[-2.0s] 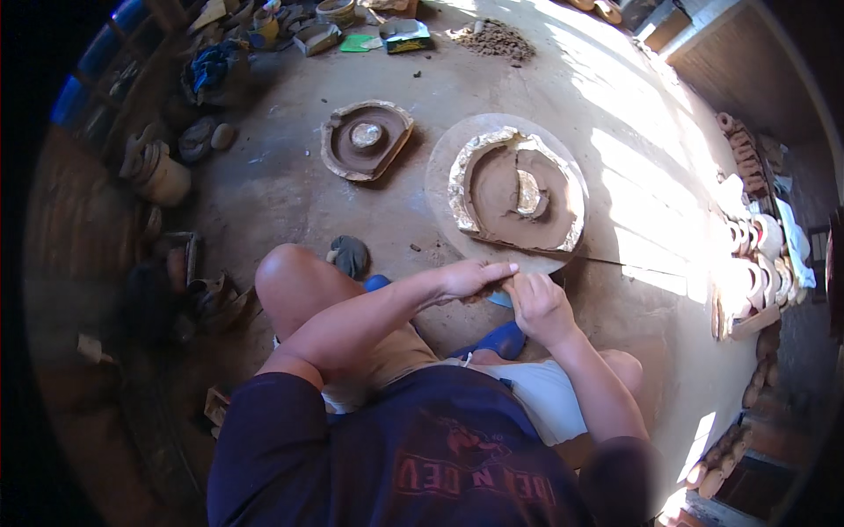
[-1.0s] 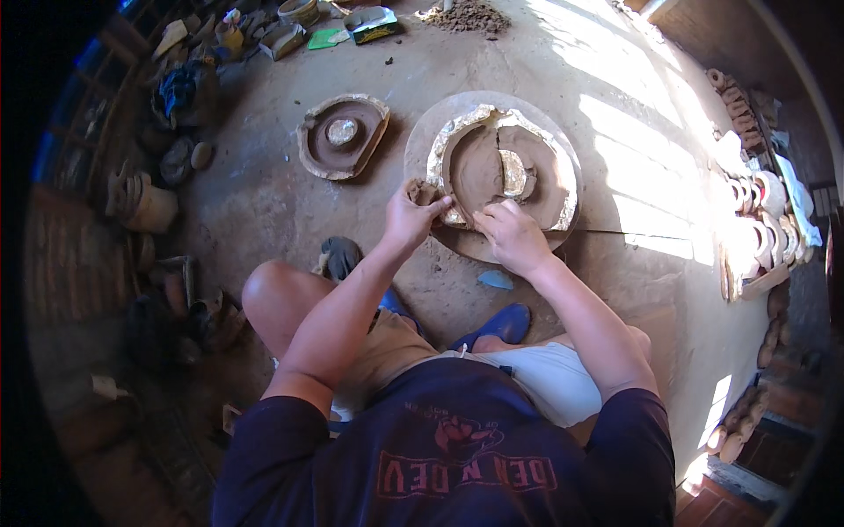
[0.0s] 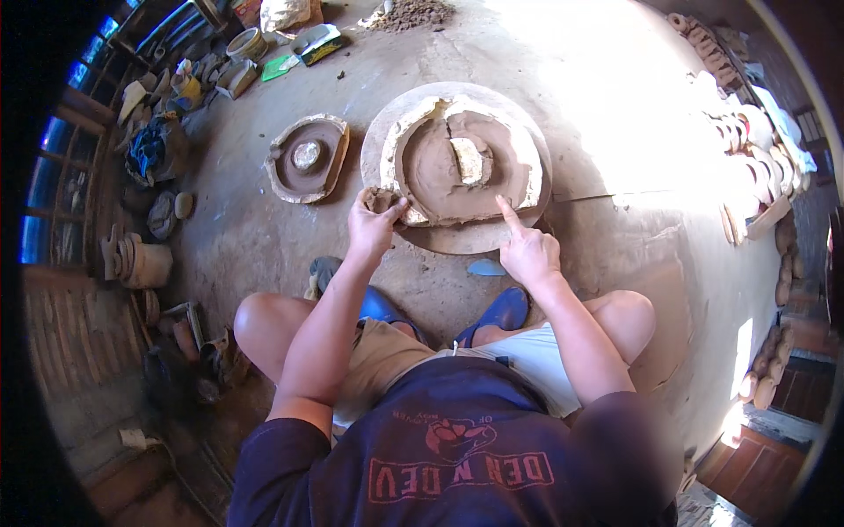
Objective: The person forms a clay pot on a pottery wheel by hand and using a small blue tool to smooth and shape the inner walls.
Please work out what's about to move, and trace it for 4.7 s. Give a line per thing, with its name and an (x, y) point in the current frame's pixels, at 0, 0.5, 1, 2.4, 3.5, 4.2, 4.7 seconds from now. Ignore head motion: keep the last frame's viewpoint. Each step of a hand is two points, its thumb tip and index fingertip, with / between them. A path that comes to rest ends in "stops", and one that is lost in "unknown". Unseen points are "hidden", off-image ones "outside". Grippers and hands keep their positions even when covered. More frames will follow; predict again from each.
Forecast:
small blue scraper: (485, 267) (485, 267) (485, 267) (381, 156) hidden (512, 274) (502, 244)
lump of brown clay: (380, 200) (404, 220) (404, 221) (459, 247) (452, 239) (470, 296) (442, 261)
left hand: (408, 201)/(395, 193) (434, 217)/(425, 209) (433, 218)/(424, 212) (459, 228)/(474, 230) (448, 219)/(460, 216) (485, 311)/(485, 298) (446, 229)/(460, 235)
right hand: (510, 245)/(504, 199) (489, 247)/(494, 194) (528, 233)/(527, 236) (390, 154)/(399, 147) (442, 199)/(443, 190) (521, 265)/(514, 264) (512, 233)/(509, 227)

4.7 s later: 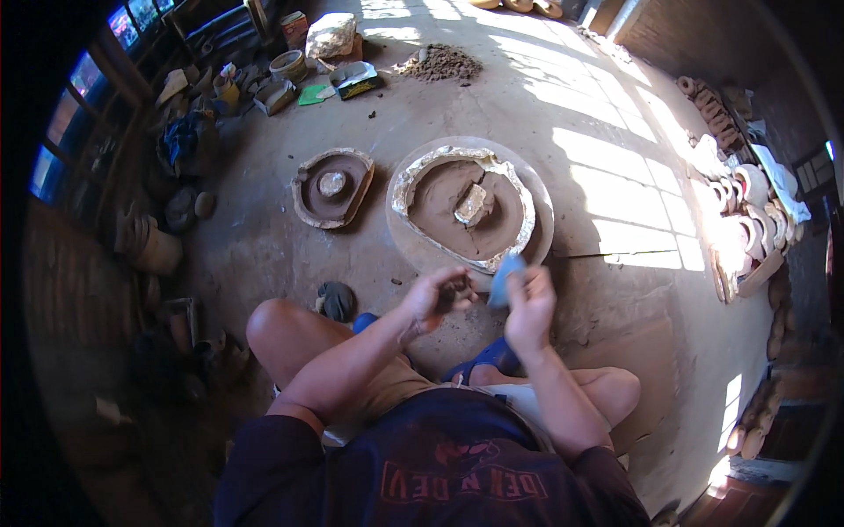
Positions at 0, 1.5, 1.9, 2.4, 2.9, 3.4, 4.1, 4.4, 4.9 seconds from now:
large clay-lined plaster mold: (464, 207) (475, 207) (483, 213) (488, 208) (489, 197) (489, 190) (477, 189) stops
small blue scraper: (505, 279) (514, 215) (525, 212) (526, 209) (521, 205) (500, 201) (468, 182) (476, 216) (476, 216)
lump of brown clay: (448, 294) (406, 239) (411, 240) (440, 256) (437, 236) (430, 224) (421, 235) stops
left hand: (456, 265)/(466, 272) (428, 240)/(426, 237) (439, 241)/(433, 252) (460, 250)/(448, 264) (458, 239)/(427, 209) (451, 221)/(437, 225) (438, 223)/(444, 233) (446, 224)/(449, 234) (424, 207)/(433, 224)
right hand: (514, 271)/(512, 267) (517, 217)/(523, 220) (527, 218)/(534, 222) (537, 219)/(538, 221) (532, 215)/(533, 213) (514, 210)/(515, 210) (493, 207)/(507, 193) (454, 186)/(481, 159) (450, 209)/(459, 199)

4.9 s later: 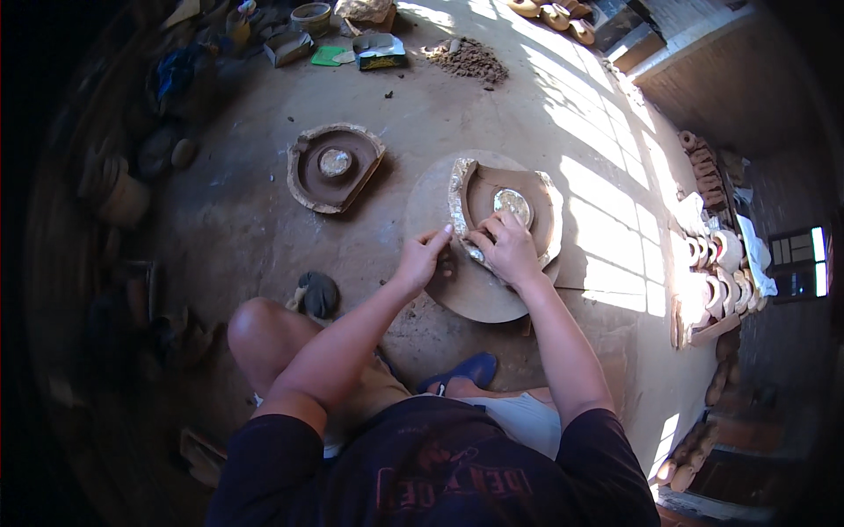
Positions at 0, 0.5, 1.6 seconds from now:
lump of brown clay: (438, 250) (439, 286) (551, 351)
left hand: (450, 226)/(451, 244) (444, 256)/(454, 262) (494, 318)/(478, 287)
right hand: (475, 235)/(485, 226) (487, 289)/(492, 267) (539, 333)/(535, 346)

